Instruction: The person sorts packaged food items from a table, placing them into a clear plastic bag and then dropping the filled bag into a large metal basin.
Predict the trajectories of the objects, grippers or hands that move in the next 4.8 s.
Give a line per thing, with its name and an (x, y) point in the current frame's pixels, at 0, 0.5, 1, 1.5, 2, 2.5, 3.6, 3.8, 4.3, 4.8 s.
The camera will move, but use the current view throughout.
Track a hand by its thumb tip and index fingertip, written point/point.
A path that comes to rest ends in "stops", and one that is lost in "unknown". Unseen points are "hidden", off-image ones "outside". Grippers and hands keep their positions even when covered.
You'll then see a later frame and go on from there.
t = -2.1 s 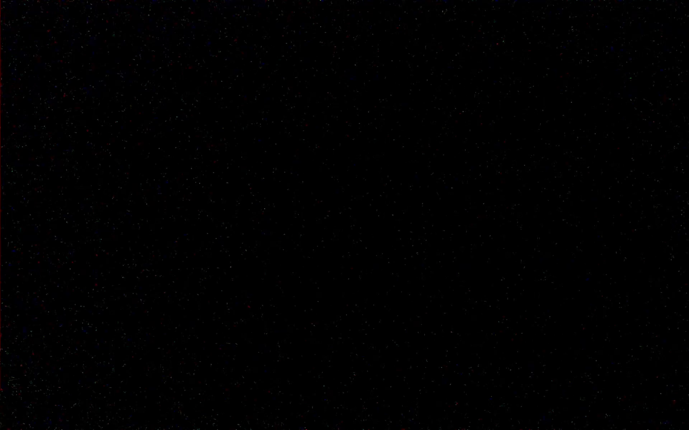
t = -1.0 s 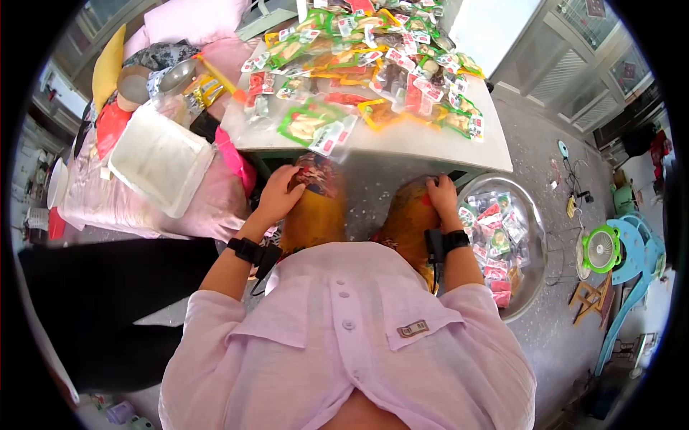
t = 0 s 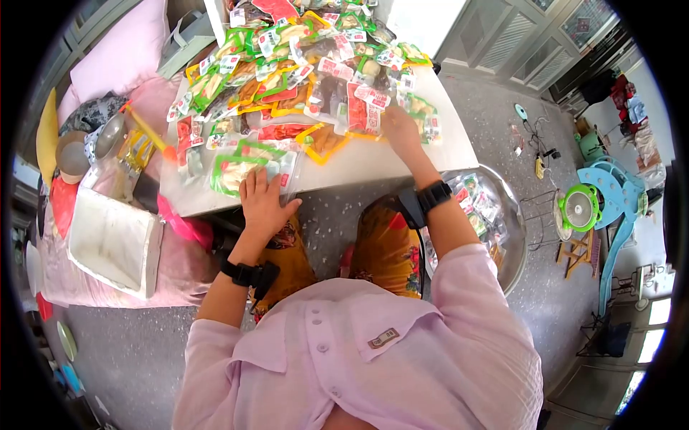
green-edged snack packet: (371, 71) (371, 71) (371, 71) (371, 71) (373, 64) (376, 48) (303, 196) (302, 191) (333, 179) (300, 181)
red snack packet: (361, 111) (361, 111) (353, 120) (358, 136) stops
left hand: (295, 202)/(278, 176) (295, 204)/(279, 177) (295, 202)/(281, 177) (295, 201)/(281, 176) (295, 198)/(282, 174) (293, 196)/(282, 175) (296, 191)/(300, 178) (297, 189)/(298, 177) (287, 190)/(283, 182) (287, 191)/(282, 191)
right hand: (387, 118)/(387, 111) (370, 88)/(383, 79) (361, 105)/(364, 93) (365, 90)/(373, 79) (364, 90)/(373, 73) (376, 53)/(377, 55) (334, 180)/(319, 175) (331, 204)/(324, 195) (357, 185)/(357, 180) (322, 182)/(322, 179)

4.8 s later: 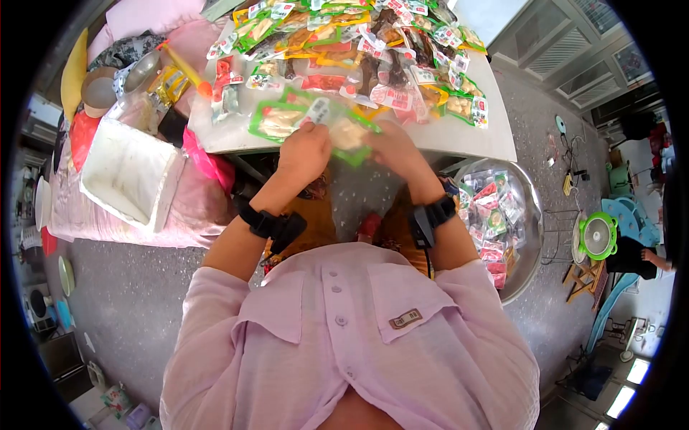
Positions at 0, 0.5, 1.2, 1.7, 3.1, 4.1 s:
clear plastic bag of green snack packets: (286, 117) (297, 118) (311, 100) (351, 199) (471, 188) hidden
green-edged snack packet: (342, 131) (305, 113) hidden hidden hidden hidden
left hand: (326, 139)/(321, 139) (329, 152)/(329, 140) (285, 111)/(294, 102) (297, 172)/(314, 163) (231, 169)/(233, 167) (156, 193)/(155, 192)
right hand: (365, 137)/(364, 134) (344, 129)/(342, 125) (357, 114)/(369, 80) (396, 198)/(397, 190) (479, 197)/(478, 198) (460, 168)/(461, 166)

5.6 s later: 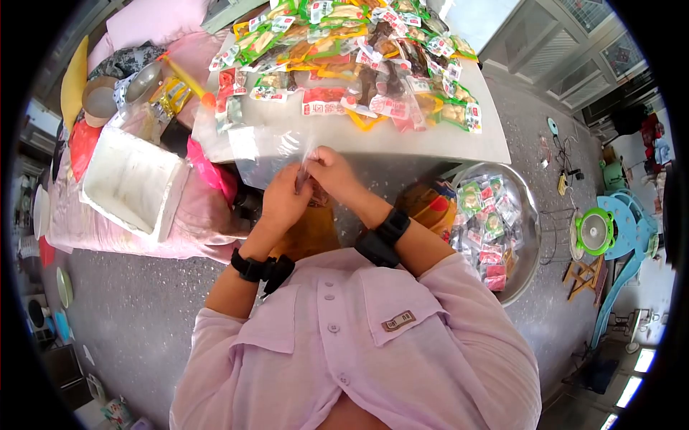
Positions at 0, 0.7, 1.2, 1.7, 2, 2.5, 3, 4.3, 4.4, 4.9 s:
clear plastic bag: (273, 154) (267, 119) (273, 122) (272, 125) (272, 127) (270, 135) (285, 131) (275, 130) stops
clear packet of dark meat with red-white label: (392, 90) (392, 90) (392, 94) (400, 104) (372, 124) (358, 140) (312, 130) (277, 128) stops
clear packet of dark meat with red-white label: (366, 84) (366, 84) (366, 84) (366, 84) (366, 84) (366, 84) (366, 84) (359, 91) (356, 91) (337, 97)
left hand: (307, 180)/(302, 166) (309, 138)/(309, 129) (319, 139)/(316, 137) (315, 135)/(313, 136) (314, 136)/(311, 136) (312, 141)/(310, 141) (321, 138)/(317, 137) (314, 142)/(312, 141) stops
right hand: (308, 163)/(308, 164) (343, 109)/(347, 102) (393, 78)/(394, 61) (414, 75)/(414, 71) (417, 104)/(413, 100) (398, 125)/(397, 123) (345, 139)/(341, 139) (372, 84)/(384, 77) (364, 86)/(380, 76) (360, 76)/(370, 67)

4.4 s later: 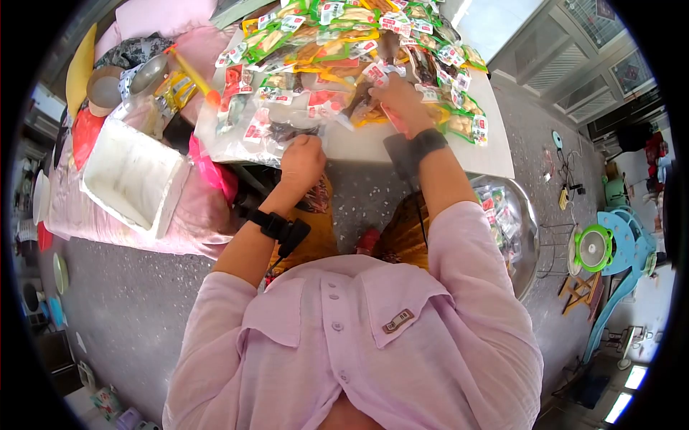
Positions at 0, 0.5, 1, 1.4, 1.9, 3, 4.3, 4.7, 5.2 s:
clear packet of dark meat with red-white label: (363, 97) (344, 102) (362, 133) (348, 160) (371, 156) (308, 150) hidden hidden hidden
clear packet of dark meat with red-white label: (391, 43) (391, 43) (391, 43) (391, 43) (391, 43) (391, 43) (392, 43) (392, 41) (389, 76)
left hand: (317, 148)/(315, 148) (319, 147)/(317, 147) (342, 153)/(333, 129) (352, 166)/(356, 155) (325, 162)/(315, 149) (324, 159)/(319, 157) (321, 155)/(319, 142) (321, 162)/(317, 155) (334, 164)/(327, 146)
right hand: (371, 92)/(388, 83) (368, 82)/(379, 73) (382, 103)/(381, 99) (383, 187)/(379, 172) (400, 170)/(401, 161) (342, 157)/(339, 150) (383, 62)/(401, 55) (389, 57)/(401, 51) (398, 110)/(403, 100)

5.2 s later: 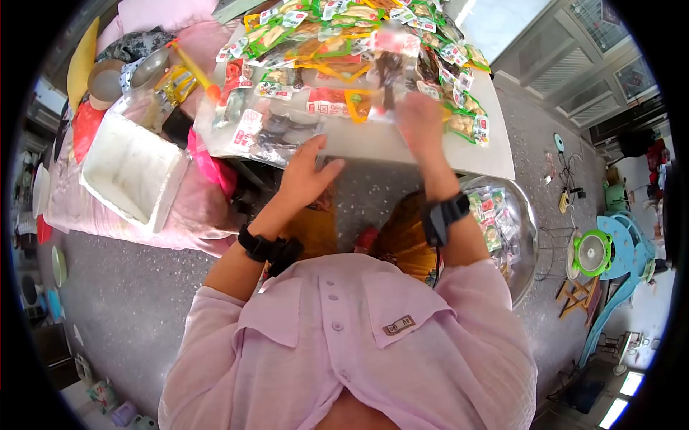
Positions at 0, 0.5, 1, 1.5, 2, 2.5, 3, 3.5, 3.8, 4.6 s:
clear packet of dark meat with red-white label: (390, 73) (367, 193) (381, 172) (362, 159) (361, 158) (343, 150) (311, 150) (298, 131) (296, 134) hidden
left hand: (332, 161)/(326, 143) (340, 196)/(350, 180) (324, 157)/(314, 148) (313, 148)/(308, 147) (314, 146)/(312, 142) (317, 155)/(312, 152) (322, 164)/(320, 159) (316, 156)/(322, 142) (321, 156)/(318, 152) (317, 154)/(322, 140)
right hand: (398, 108)/(404, 98) (403, 166)/(399, 152) (413, 169)/(411, 165) (391, 155)/(392, 153) (386, 159)/(386, 155) (362, 150)/(358, 147) (333, 164)/(327, 161) (326, 144)/(318, 131) (324, 155)/(321, 135) (316, 150)/(312, 146)

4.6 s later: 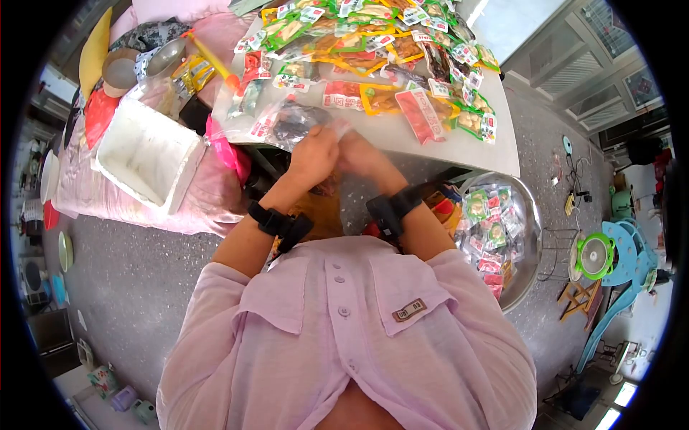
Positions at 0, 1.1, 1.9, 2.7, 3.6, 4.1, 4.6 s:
clear plastic bag: (293, 125) (298, 119) (306, 132) (317, 148) (529, 223) (478, 273) (473, 278)
left hand: (333, 142)/(338, 129) (335, 148)/(338, 133) (297, 148)/(302, 142) (306, 163)/(313, 151) (333, 176)/(338, 175) (336, 178)/(340, 176) (294, 172)/(297, 172)
right hand: (332, 139)/(328, 135) (334, 137)/(327, 132) (337, 138)/(333, 134) (372, 152)/(367, 152) (534, 246)/(535, 244) (491, 289)/(492, 285) (509, 283)/(513, 286)

